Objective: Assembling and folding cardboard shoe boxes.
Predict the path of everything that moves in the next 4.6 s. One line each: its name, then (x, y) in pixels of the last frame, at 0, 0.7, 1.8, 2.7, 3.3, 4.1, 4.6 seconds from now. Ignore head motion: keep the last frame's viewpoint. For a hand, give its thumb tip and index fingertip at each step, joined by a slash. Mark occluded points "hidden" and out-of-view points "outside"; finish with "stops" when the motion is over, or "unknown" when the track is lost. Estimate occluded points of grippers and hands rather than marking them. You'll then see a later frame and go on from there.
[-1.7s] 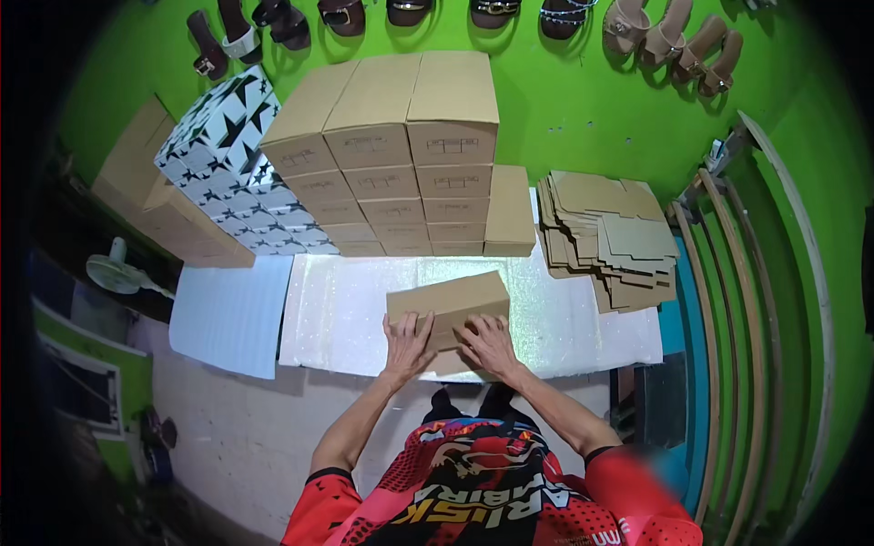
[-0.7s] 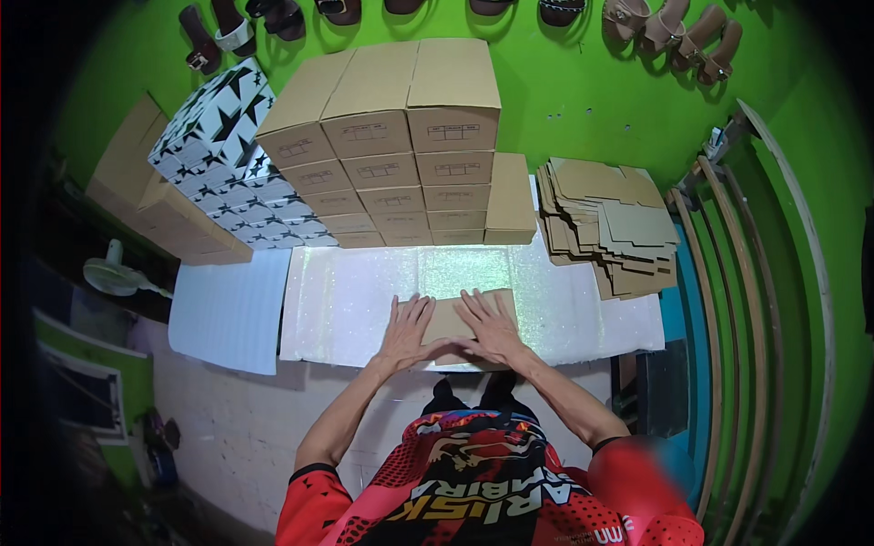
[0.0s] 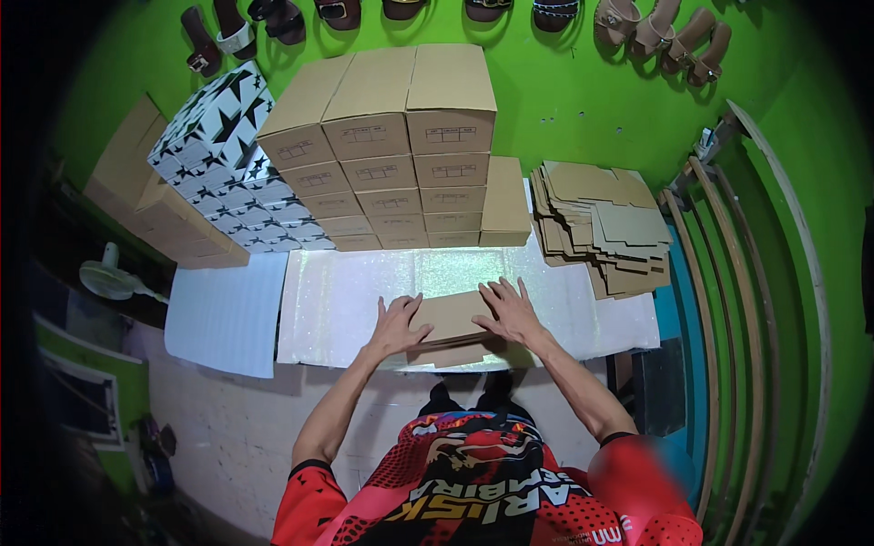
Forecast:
left hand: (431, 328)/(416, 295) (427, 367)/(422, 335) (463, 359)/(453, 330) (446, 384)/(450, 360) (434, 370)/(432, 333) (444, 366)/(443, 331) (438, 362)/(429, 327)
right hand: (475, 320)/(483, 285) (471, 365)/(474, 334) (439, 280)/(447, 264) (456, 323)/(452, 310) (461, 370)/(461, 334) (459, 367)/(458, 332) (452, 346)/(456, 314)

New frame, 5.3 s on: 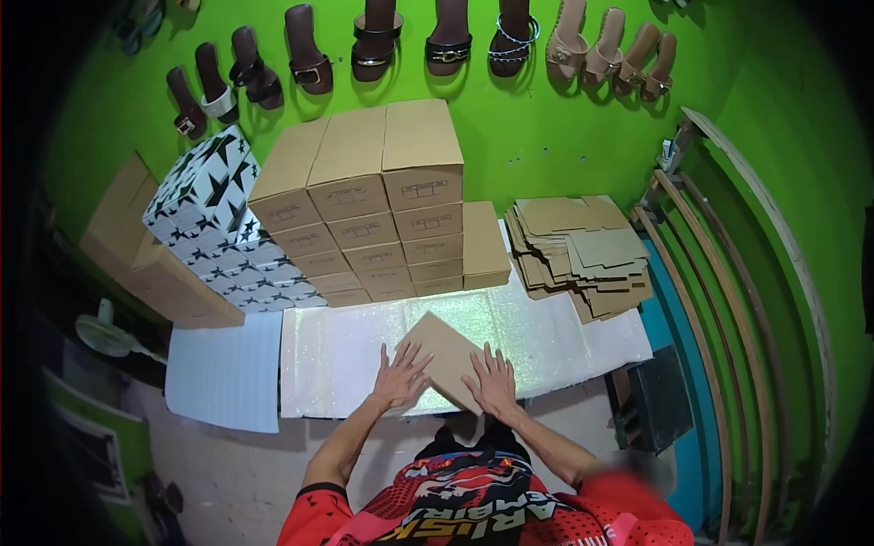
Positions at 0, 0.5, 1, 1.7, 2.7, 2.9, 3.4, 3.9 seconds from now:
brown cardboard shoe box: (445, 362) (447, 370) (449, 368) (460, 353) (488, 254) (483, 240) (478, 217) (483, 227)
left hand: (427, 379)/(432, 355) (442, 383)/(425, 357) (439, 380)/(426, 356) (454, 415)/(451, 389) (476, 318)/(479, 293) (469, 302)/(475, 273) (480, 306)/(471, 264) (496, 317)/(503, 278)
right hand: (462, 380)/(473, 351) (446, 381)/(458, 352) (450, 407)/(446, 382) (462, 413)/(454, 390) (492, 313)/(484, 293) (489, 292)/(479, 273) (479, 262)/(471, 245) (542, 240)/(549, 225)

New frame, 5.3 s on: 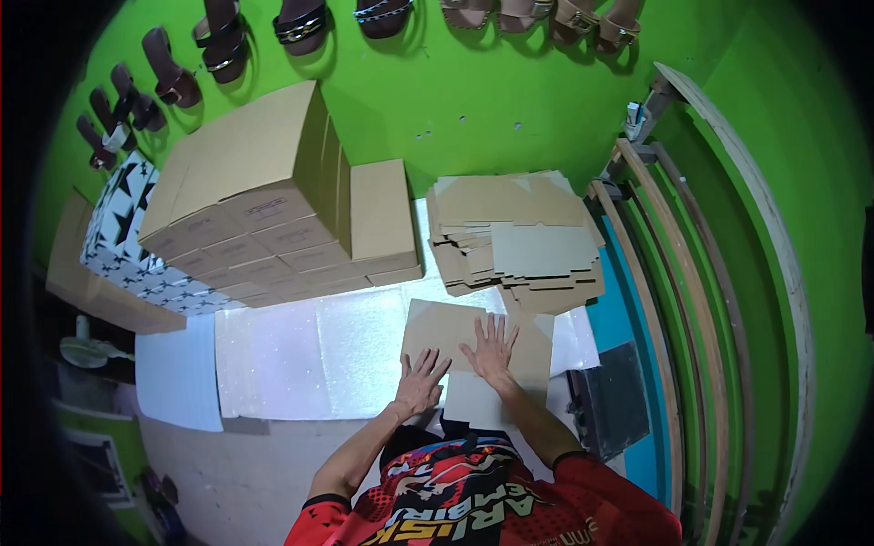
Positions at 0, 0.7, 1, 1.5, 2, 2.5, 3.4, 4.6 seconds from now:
brown cardboard shoe box: (478, 355) (329, 385) (310, 386) (290, 386) (283, 395) (304, 396) (307, 388) (341, 389)
left hand: (439, 388)/(449, 360) (335, 385)/(319, 366) (345, 399)/(330, 371) (334, 395)/(327, 374) (326, 415)/(301, 384) (305, 404)/(297, 385) (294, 367)/(291, 359) (318, 348)/(308, 340)
right hand: (460, 344)/(480, 315) (356, 382)/(380, 372) (352, 400)/(355, 383) (344, 387)/(327, 366) (322, 382)/(304, 368) (330, 385)/(329, 374) (336, 419)/(321, 397) (353, 401)/(358, 364)

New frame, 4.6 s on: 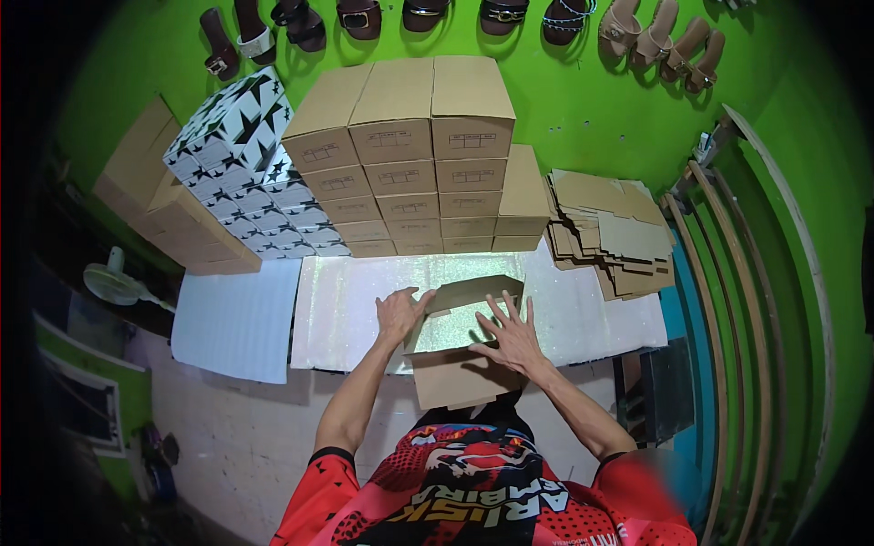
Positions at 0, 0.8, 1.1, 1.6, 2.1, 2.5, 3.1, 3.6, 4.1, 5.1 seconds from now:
brown cardboard shoe box: (464, 334) (455, 332) (457, 330) (461, 325) (460, 320) (462, 319) (454, 320) (471, 327) stops
left hand: (434, 297)/(416, 293) (387, 300)/(380, 299) (445, 316)/(443, 288) (455, 285)/(445, 267) (456, 271)/(443, 256) (465, 283)/(453, 265) (427, 325)/(417, 300) (425, 307)/(416, 286) (421, 308)/(418, 292) (444, 342)/(446, 320)
right hand: (471, 349)/(479, 314) (461, 365)/(465, 335) (458, 357)/(465, 325) (459, 360)/(464, 335) (460, 365)/(462, 338) (457, 362)/(459, 331) (460, 332)/(475, 299) (466, 381)/(467, 353) (461, 346)/(469, 342) (463, 362)/(476, 326)

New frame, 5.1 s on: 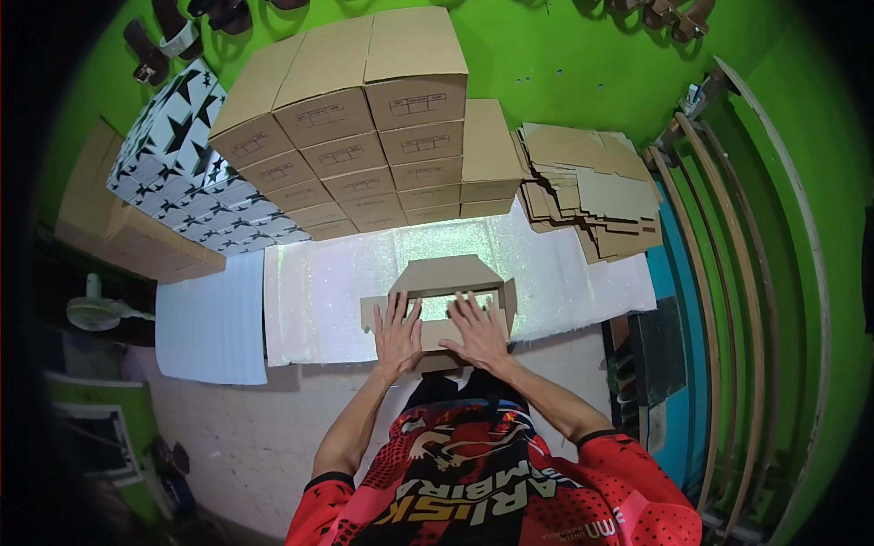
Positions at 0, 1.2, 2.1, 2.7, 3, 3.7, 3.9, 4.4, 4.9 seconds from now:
left hand: (417, 324)/(417, 300) (432, 352)/(423, 317) (462, 355)/(458, 310) (469, 350)/(470, 311) (468, 351)/(470, 313) (418, 358)/(388, 333) (394, 355)/(356, 335) (429, 359)/(408, 318) (432, 361)/(398, 317)
right hand: (439, 344)/(448, 303) (464, 351)/(456, 324) (463, 350)/(477, 304) (465, 339)/(492, 303) (465, 319)/(491, 283) (461, 343)/(471, 304) (457, 344)/(460, 309) (450, 345)/(461, 315) (448, 346)/(459, 316)

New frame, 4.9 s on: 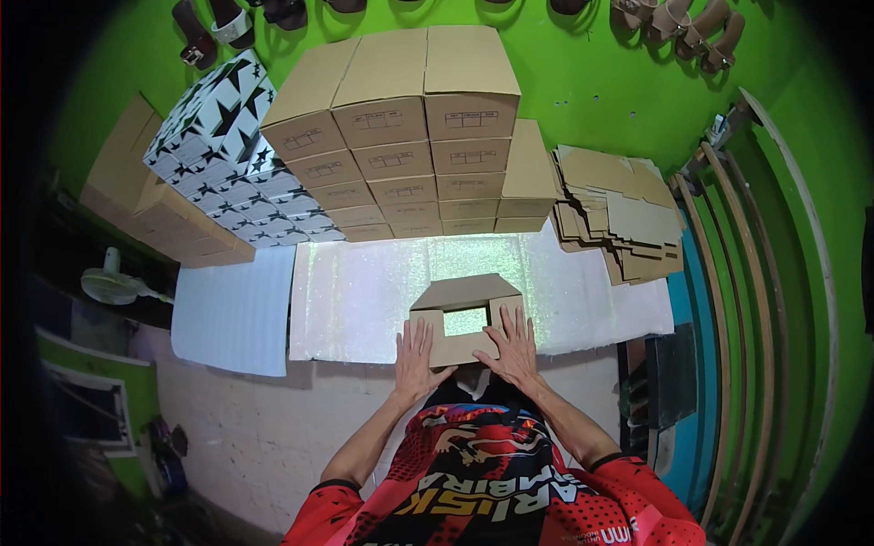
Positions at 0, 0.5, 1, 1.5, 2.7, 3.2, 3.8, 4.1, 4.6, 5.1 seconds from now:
left hand: (456, 368)/(427, 322) (456, 368)/(442, 320) (452, 369)/(451, 331) (453, 367)/(448, 326) (466, 361)/(461, 327) (463, 361)/(460, 334) (463, 365)/(464, 338) (461, 367)/(463, 338) (464, 369)/(466, 318) (454, 369)/(453, 305)

